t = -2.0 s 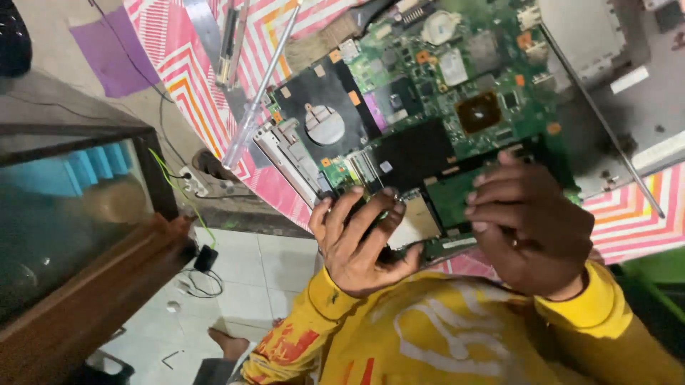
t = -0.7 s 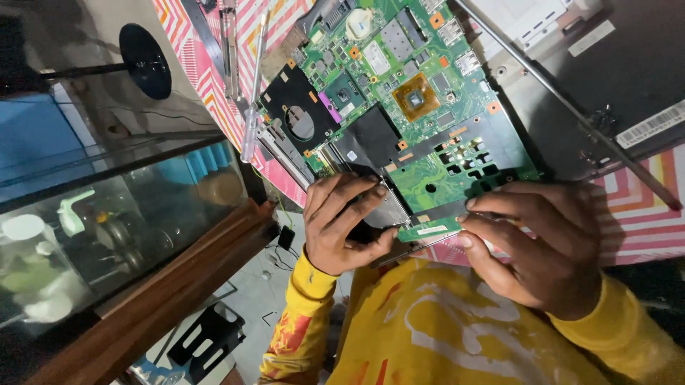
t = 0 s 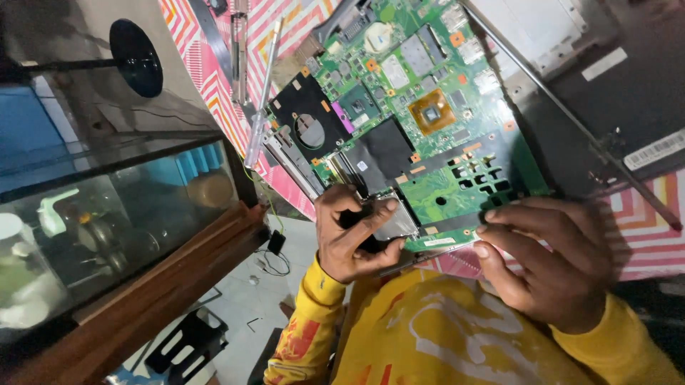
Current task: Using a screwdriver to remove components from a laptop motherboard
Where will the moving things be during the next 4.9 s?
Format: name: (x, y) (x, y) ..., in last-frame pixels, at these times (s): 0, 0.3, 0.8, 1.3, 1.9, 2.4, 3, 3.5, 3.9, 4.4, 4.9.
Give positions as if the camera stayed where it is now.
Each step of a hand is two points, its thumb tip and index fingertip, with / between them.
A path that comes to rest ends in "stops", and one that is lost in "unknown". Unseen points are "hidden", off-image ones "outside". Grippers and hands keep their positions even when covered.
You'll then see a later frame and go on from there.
green laptop motherboard: (402, 130) (396, 129) (421, 134) (414, 128) (384, 132) (380, 151) (385, 182) (390, 191) (386, 159) (371, 149) (364, 156)
long screwdriver with blue handle: (516, 59) (516, 59) (516, 59) (516, 59) (516, 59) (516, 59) (516, 59) (516, 59) (516, 59) (508, 45) (538, 27)
left hand: (402, 236)/(394, 203) (390, 236)/(380, 205) (373, 223)/(369, 198) (368, 219)/(365, 194) (378, 247)/(367, 222) (377, 260)/(367, 234) (384, 276)/(371, 259) (391, 280)/(379, 262) (386, 267)/(372, 247) (372, 257)/(361, 231) (366, 263)/(352, 237)
right hand: (488, 238)/(485, 233) (477, 232)/(482, 226) (491, 233)/(492, 225) (488, 227)/(485, 218) (459, 227)/(459, 222) (460, 251)/(464, 255) (457, 292)/(467, 294) (470, 297)/(478, 304) (486, 271)/(489, 277) (533, 172)/(539, 162) (563, 124)/(574, 120)

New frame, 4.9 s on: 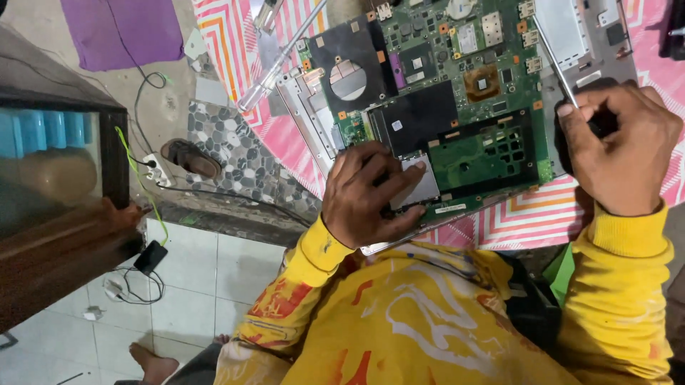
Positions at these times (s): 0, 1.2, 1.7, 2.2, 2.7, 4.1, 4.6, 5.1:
long screwdriver with blue handle: (544, 45) outside (634, 131) (628, 132) (641, 149) (658, 178) stops
left hand: (419, 204)/(421, 170) (446, 222)/(435, 168) (401, 168)/(406, 150) (507, 241)/(524, 211) (507, 234)/(514, 211) (503, 227)/(506, 216) (502, 228)/(501, 227) (504, 231)/(505, 231)
right hand: (573, 107)/(582, 104) (661, 150)/(668, 142) (591, 169)/(585, 165) (541, 199)/(545, 189) (558, 204)/(554, 188) (570, 207)/(556, 198) (570, 210)/(560, 206) (568, 209)/(562, 211)

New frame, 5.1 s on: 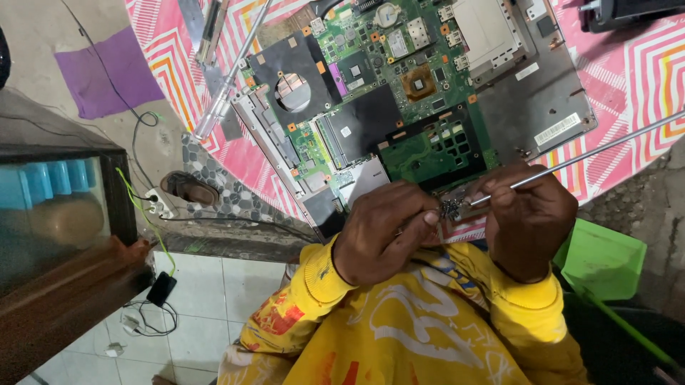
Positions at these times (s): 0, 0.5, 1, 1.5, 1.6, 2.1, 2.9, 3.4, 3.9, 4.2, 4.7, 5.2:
long screwdriver with blue handle: (610, 144) (614, 177) (614, 212) (610, 206) (610, 207) (607, 192) (562, 203) (568, 187) (596, 153) (604, 151) (595, 149) (580, 147)
left hand: (433, 219)/(435, 218) (427, 212)/(436, 189) (438, 226)/(450, 202) (437, 226)/(450, 205) (433, 221)/(445, 204) (442, 213)/(446, 201) (462, 261)/(461, 244) (465, 260)/(472, 241) (477, 258)/(485, 239) (483, 250)/(493, 235) (483, 246)/(487, 230) (474, 247)/(482, 225)
right hand: (500, 190)/(499, 193) (491, 197)/(493, 197) (480, 205)/(485, 202) (479, 208)/(484, 211) (478, 210)/(484, 211) (487, 205)/(490, 207) (520, 226)/(525, 230) (516, 226)/(522, 235) (517, 221)/(519, 213) (537, 205)/(531, 217) (539, 208)/(524, 211) (526, 208)/(511, 214)

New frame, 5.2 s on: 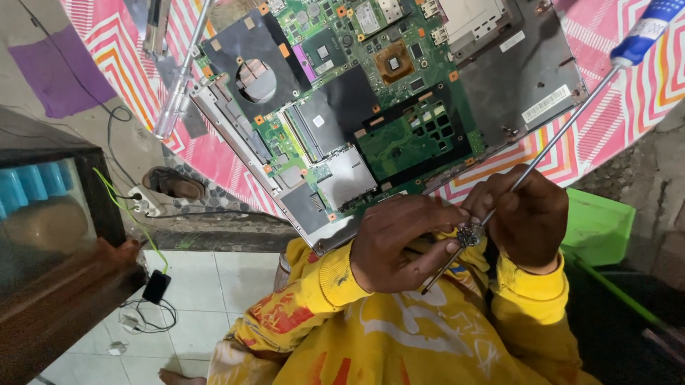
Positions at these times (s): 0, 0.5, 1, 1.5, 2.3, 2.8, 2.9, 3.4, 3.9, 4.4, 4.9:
long screwdriver with blue handle: (567, 125) (560, 135) (560, 141) (546, 139) (581, 136) (562, 122) (559, 124) (622, 197) (613, 212) (609, 209) (606, 209)
left hand: (454, 243)/(460, 220) (443, 240)/(447, 224) (435, 234)/(444, 235) (438, 236)/(447, 219) (437, 233)/(452, 214) (437, 234)/(447, 214) (440, 231)/(449, 211) (405, 224)/(405, 218) (397, 214)/(398, 205) (400, 210)/(399, 200) (399, 209)/(398, 199)
right hand: (510, 196)/(496, 201) (479, 210)/(475, 210) (480, 211)/(480, 217) (476, 213)/(471, 214) (491, 210)/(487, 213) (482, 205)/(482, 210) (480, 209)/(483, 214) (591, 182)/(583, 195) (622, 213)/(600, 211) (592, 209)/(620, 180) (597, 206)/(605, 199)

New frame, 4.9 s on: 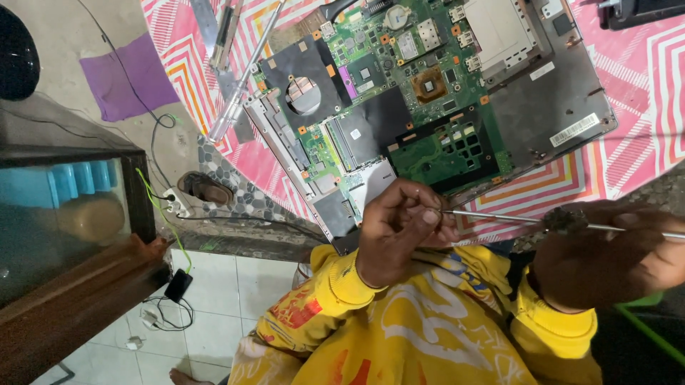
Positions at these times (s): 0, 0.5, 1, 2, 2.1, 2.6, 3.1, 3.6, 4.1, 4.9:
green laptop motherboard: (386, 101) (386, 101) (386, 101) (386, 101) (386, 101) (386, 101) (386, 101) (386, 101) (386, 101) (382, 139)
long screwdriver with blue handle: (632, 231) (630, 231) (631, 233) (637, 228) (642, 228) (672, 186) (428, 327) (494, 293) outside (579, 219)
left hand: (434, 217)/(433, 208) (436, 216)/(434, 207) (435, 217)/(436, 208) (431, 217)/(430, 205) (427, 221)/(428, 200) (536, 248)/(581, 207) unknown
right hand: (623, 228)/(631, 222) (604, 214)/(625, 230) (615, 224)/(626, 229) (628, 210)/(620, 209) (630, 206)/(626, 205) (555, 209)/(551, 211) (537, 290)/(518, 264) (530, 271)/(532, 276) (521, 330)/(521, 295) (541, 222)/(527, 231)

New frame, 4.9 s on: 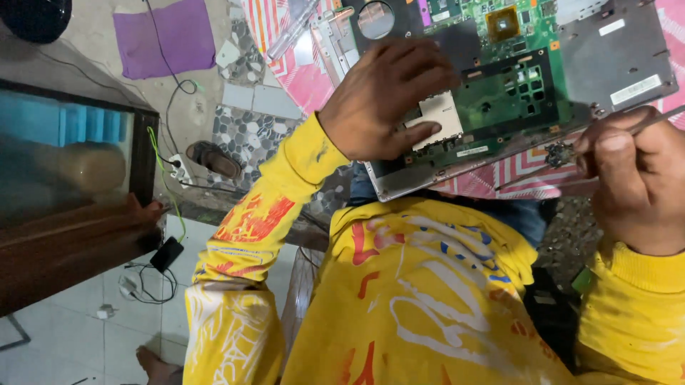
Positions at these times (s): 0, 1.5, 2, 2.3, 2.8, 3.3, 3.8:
green laptop motherboard: (460, 43) (459, 49) (468, 48) (467, 35) (471, 30) (454, 43) (454, 46)
long screwdriver with blue handle: (653, 122) (631, 109) (668, 123) outside outside (628, 100) (590, 138)
left hand: (434, 125)/(456, 81) (426, 144)/(449, 106) (430, 145)/(455, 115) (433, 139)/(452, 106) (432, 140)/(449, 93) (428, 148)/(442, 96) (421, 148)/(440, 84)
right hand: (611, 130)/(591, 146) (570, 131)/(561, 161) (590, 145)/(568, 167) (613, 157)/(588, 182) (617, 132)/(588, 156) (610, 104)/(581, 124) (595, 152)/(581, 153)

